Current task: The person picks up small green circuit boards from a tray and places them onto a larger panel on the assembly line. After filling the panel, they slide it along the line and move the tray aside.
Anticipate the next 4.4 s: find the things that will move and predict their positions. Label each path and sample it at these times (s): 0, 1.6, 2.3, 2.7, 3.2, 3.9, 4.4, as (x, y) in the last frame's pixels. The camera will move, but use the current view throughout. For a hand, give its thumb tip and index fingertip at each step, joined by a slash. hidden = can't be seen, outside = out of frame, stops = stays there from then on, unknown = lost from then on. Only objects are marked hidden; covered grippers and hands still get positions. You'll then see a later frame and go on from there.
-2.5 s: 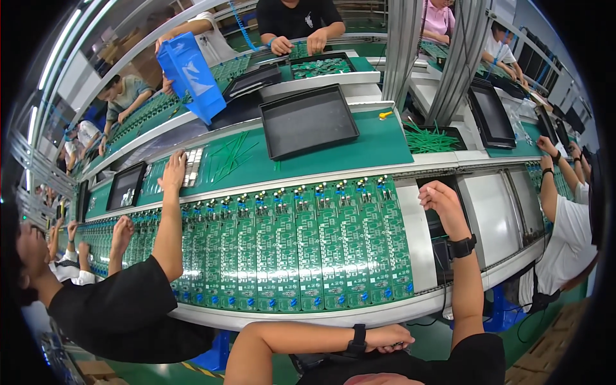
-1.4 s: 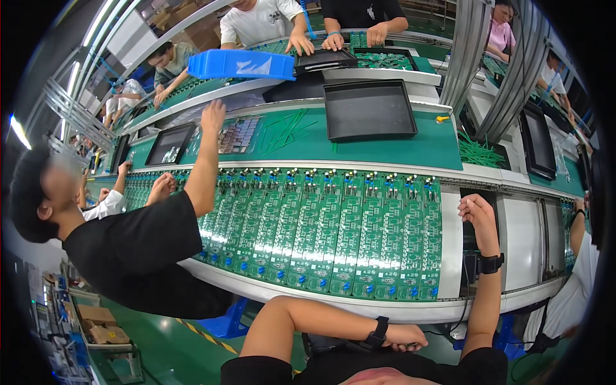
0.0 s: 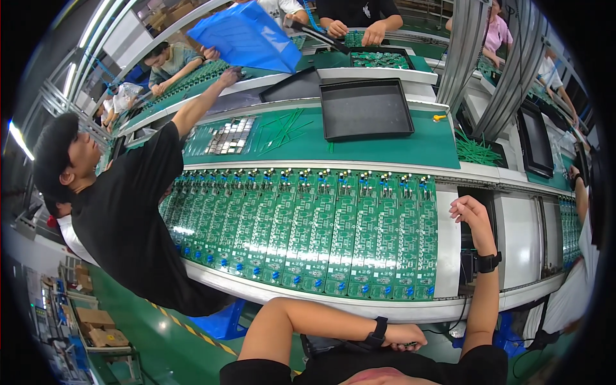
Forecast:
right hand: (461, 204)/(455, 207) (455, 209)/(450, 210) (454, 210)/(450, 211) (450, 213)/(445, 212) stops

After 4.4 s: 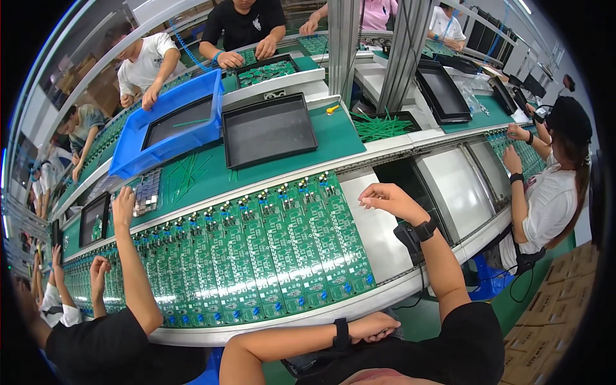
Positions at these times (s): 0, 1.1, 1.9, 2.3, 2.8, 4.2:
left hand: (400, 321)/(384, 332) (403, 320)/(386, 330) (407, 320)/(388, 331) (404, 301)/(387, 316) (398, 291)/(383, 311) (394, 292)/(378, 307)

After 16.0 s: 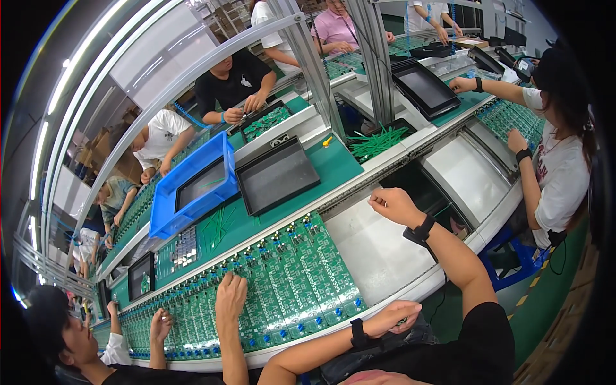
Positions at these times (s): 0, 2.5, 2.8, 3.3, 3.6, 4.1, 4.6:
left hand: (418, 305)/(406, 321) (417, 297)/(409, 313) (327, 261)/(332, 282) (424, 288)/(426, 305) (439, 290)/(436, 307) (392, 242)/(393, 259) (265, 223)/(269, 237)
right hand: (372, 203)/(375, 201) (361, 227)/(363, 227) (368, 245)/(368, 243) (369, 238)/(368, 235) (337, 131)/(336, 122) (285, 120)/(299, 120) (274, 137)/(273, 124)

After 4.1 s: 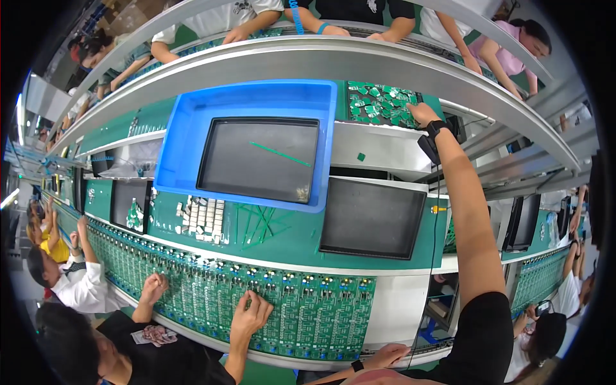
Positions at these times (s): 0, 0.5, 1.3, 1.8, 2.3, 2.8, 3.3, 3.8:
black plastic tray: (372, 218) (372, 218) (372, 218) (364, 234) (369, 229) (369, 229) (369, 229) (367, 235)
handful of small green circuit boards: hidden hidden (351, 267) (375, 214) (381, 235) (384, 246) (379, 263) (373, 265)
left hand: (404, 343)/(395, 353) (339, 310)/(336, 327) (351, 247)/(357, 259) (363, 198)/(375, 194) (372, 219)/(382, 217) (381, 223)/(394, 220) (375, 245)/(388, 242) (367, 248)/(376, 249)
right hand: (399, 103)/(408, 111) (374, 114)/(382, 95) (403, 92)/(404, 93) (383, 213)/(382, 204) (374, 232)/(377, 224) (378, 249)/(380, 244) (375, 267)/(377, 253) (404, 211)/(404, 206)

